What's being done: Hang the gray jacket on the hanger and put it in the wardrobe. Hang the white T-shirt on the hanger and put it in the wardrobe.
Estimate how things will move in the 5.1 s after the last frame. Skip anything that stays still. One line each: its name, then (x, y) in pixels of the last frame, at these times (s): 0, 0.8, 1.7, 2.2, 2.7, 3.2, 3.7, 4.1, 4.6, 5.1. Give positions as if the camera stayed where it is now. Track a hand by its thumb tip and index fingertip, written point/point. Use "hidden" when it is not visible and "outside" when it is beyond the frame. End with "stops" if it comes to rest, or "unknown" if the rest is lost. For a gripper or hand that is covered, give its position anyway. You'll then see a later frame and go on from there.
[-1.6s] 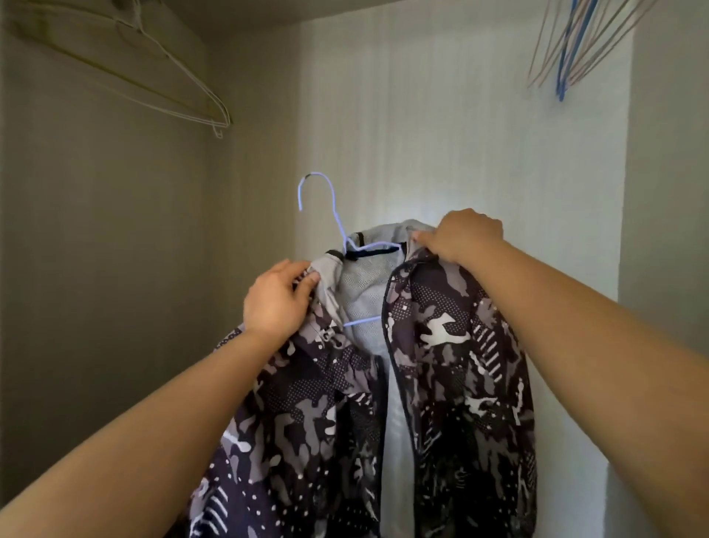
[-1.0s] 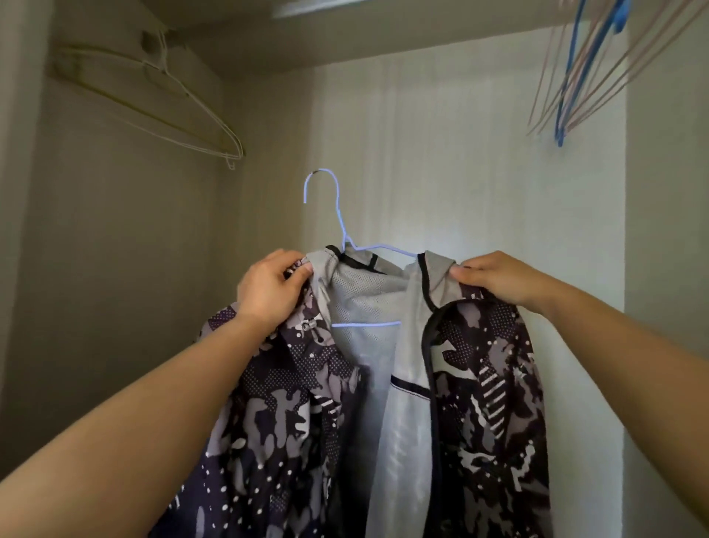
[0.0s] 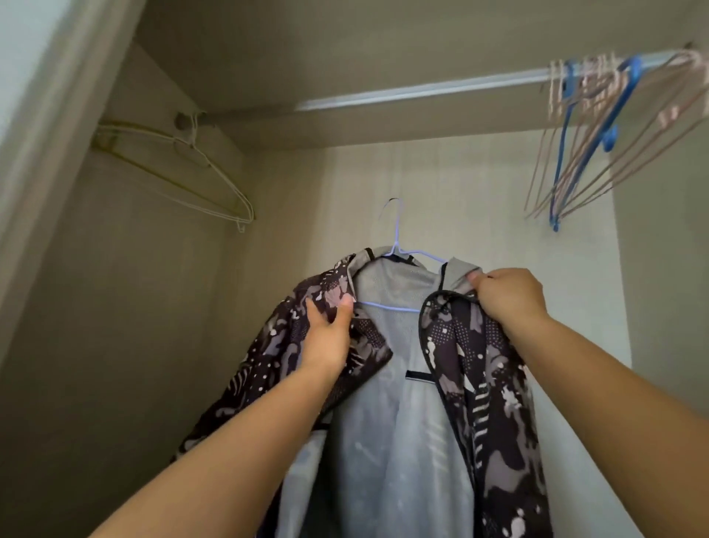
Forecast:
gray camouflage jacket: (388, 405) (386, 284) (396, 288) (399, 279) (328, 283) (261, 270) (223, 318) (241, 463) hidden hidden
light blue wire hanger: (393, 272) (425, 125) (426, 133) (400, 140) (358, 131) (269, 134) (277, 123) hidden hidden hidden
left hand: (348, 295)/(314, 293) (475, 265)/(425, 210) (393, 267)/(399, 221) (380, 257)/(392, 234) (270, 240)/(271, 167) (215, 242)/(196, 184) (226, 291)/(215, 231) outside/(86, 512) unknown
right hand: (475, 273)/(485, 298) (474, 135)/(469, 154) (454, 148)/(450, 155) (422, 144)/(423, 151) (314, 150)/(319, 159) (233, 153)/(247, 155) (273, 240)/(292, 228) outside unknown

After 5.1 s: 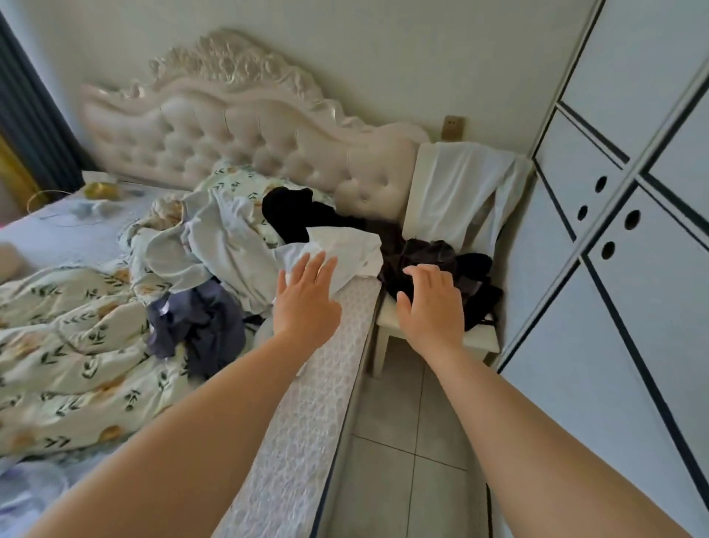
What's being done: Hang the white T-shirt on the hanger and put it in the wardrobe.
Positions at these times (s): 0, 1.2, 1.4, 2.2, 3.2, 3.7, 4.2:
left hand: (329, 293)/(329, 247) (312, 201)/(304, 186) (313, 207)/(304, 194) (302, 212)/(295, 210) (339, 253)/(338, 255) (330, 238)/(330, 243) (336, 224)/(333, 230)
right hand: (402, 290)/(408, 266) (345, 197)/(345, 191) (342, 205)/(341, 200) (318, 213)/(317, 214) (346, 243)/(351, 247) (346, 235)/(347, 237) (336, 224)/(339, 229)

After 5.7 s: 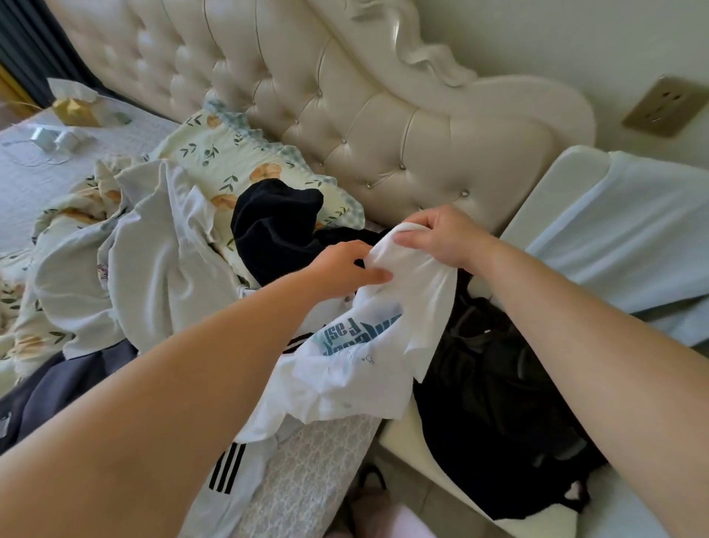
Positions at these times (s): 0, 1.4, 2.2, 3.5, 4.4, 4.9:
white printed T-shirt: (366, 338) (352, 317) (329, 308) (330, 322) (340, 332) (362, 309)
left hand: (390, 276)/(383, 266) (322, 243)/(316, 240) (319, 190)/(333, 210) (285, 273)/(296, 258) (319, 205)/(335, 211) (334, 226)/(341, 218)
right hand: (393, 236)/(392, 241) (396, 253)/(411, 269) (374, 297)/(379, 289) (415, 248)/(414, 255) (379, 299)/(384, 308) (412, 212)/(421, 234)

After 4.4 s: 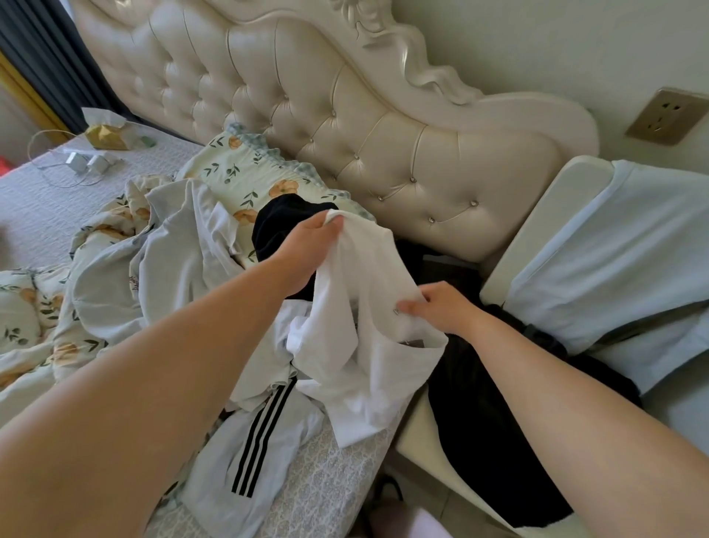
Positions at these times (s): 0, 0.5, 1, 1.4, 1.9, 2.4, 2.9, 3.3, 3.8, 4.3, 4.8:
white printed T-shirt: (360, 333) (380, 312) (404, 330) (415, 337) (411, 426) outside hidden hidden hidden hidden hidden
left hand: (339, 217)/(354, 221) (353, 235)/(358, 228) (380, 263)/(373, 278) (376, 263)/(387, 269) (361, 308)/(371, 325) outside unknown
right hand: (395, 303)/(400, 311) (424, 222)/(433, 241) (438, 236)/(452, 244) (477, 284)/(484, 293) (546, 380)/(529, 390) outside unknown

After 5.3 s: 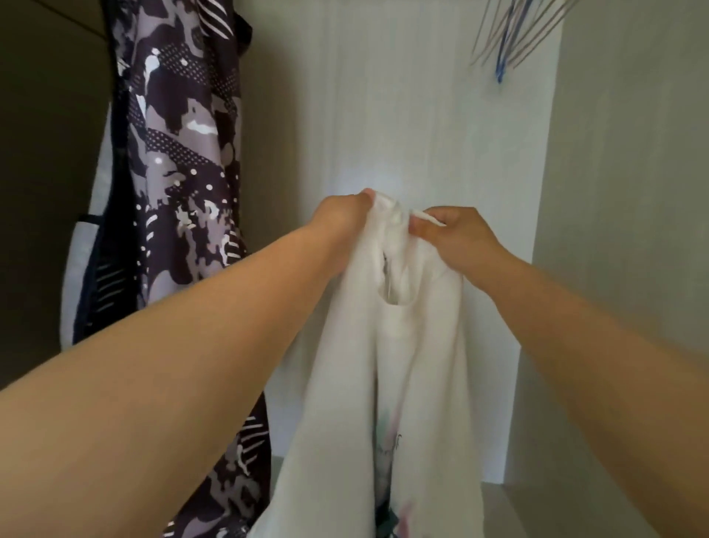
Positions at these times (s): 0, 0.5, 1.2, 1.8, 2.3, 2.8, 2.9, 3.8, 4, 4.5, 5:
white printed T-shirt: (388, 388) (408, 358) (403, 281) (439, 221) (405, 204) (396, 204) (393, 205) (336, 273) (325, 322) (340, 419) (345, 473)
pink wire hanger: hidden hidden hidden hidden hidden outside outside (417, 59) (395, 141) (391, 259) (413, 319)
left hand: (373, 195)/(381, 213) (394, 188)/(395, 215) (379, 98)/(385, 128) (402, 35)/(396, 65) (404, 20)/(388, 51) (395, 9)/(379, 38) (393, 11)/(376, 41) (344, 89)/(332, 109) (345, 157)/(339, 177) (347, 260)/(357, 272) (364, 307)/(369, 325)
right hand: (403, 221)/(411, 234) (472, 245)/(477, 258) (432, 184)/(437, 193) outside outside outside outside (505, 55)/(487, 31) (473, 165)/(474, 160) (442, 318)/(438, 322) (445, 287)/(432, 298)

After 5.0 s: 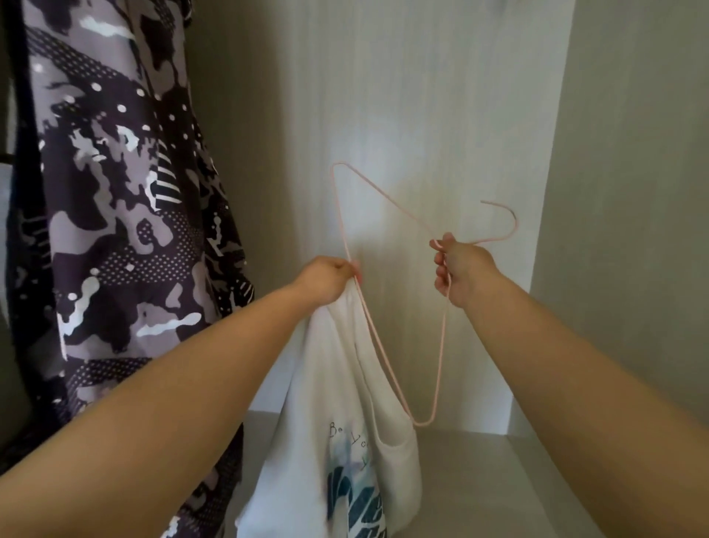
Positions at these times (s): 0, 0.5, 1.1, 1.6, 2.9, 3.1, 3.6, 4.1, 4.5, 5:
white printed T-shirt: (338, 427) (328, 451) (318, 439) (319, 444) (320, 437) (322, 444) (326, 454) (323, 466) (322, 463) (324, 452)
pink wire hanger: (408, 272) (430, 324) (425, 339) (414, 336) (394, 341) (402, 341) (396, 342) (387, 333) (367, 315) (365, 311)
left hand: (354, 260)/(361, 279) (334, 286)/(330, 296) (304, 266)/(302, 274) (300, 268)/(299, 273) (374, 286)/(366, 295) (367, 287)/(351, 298) (382, 292)/(370, 302) (372, 284)/(363, 298) (345, 273)/(341, 282) (338, 273)/(337, 277)
right hand: (442, 236)/(427, 247) (474, 290)/(457, 298) (468, 302)/(451, 317) (461, 298)/(445, 316) (416, 284)/(405, 301) (420, 283)/(408, 296) (412, 282)/(396, 297) (389, 326)/(411, 295) (397, 405)/(406, 401) (418, 399)/(420, 401)

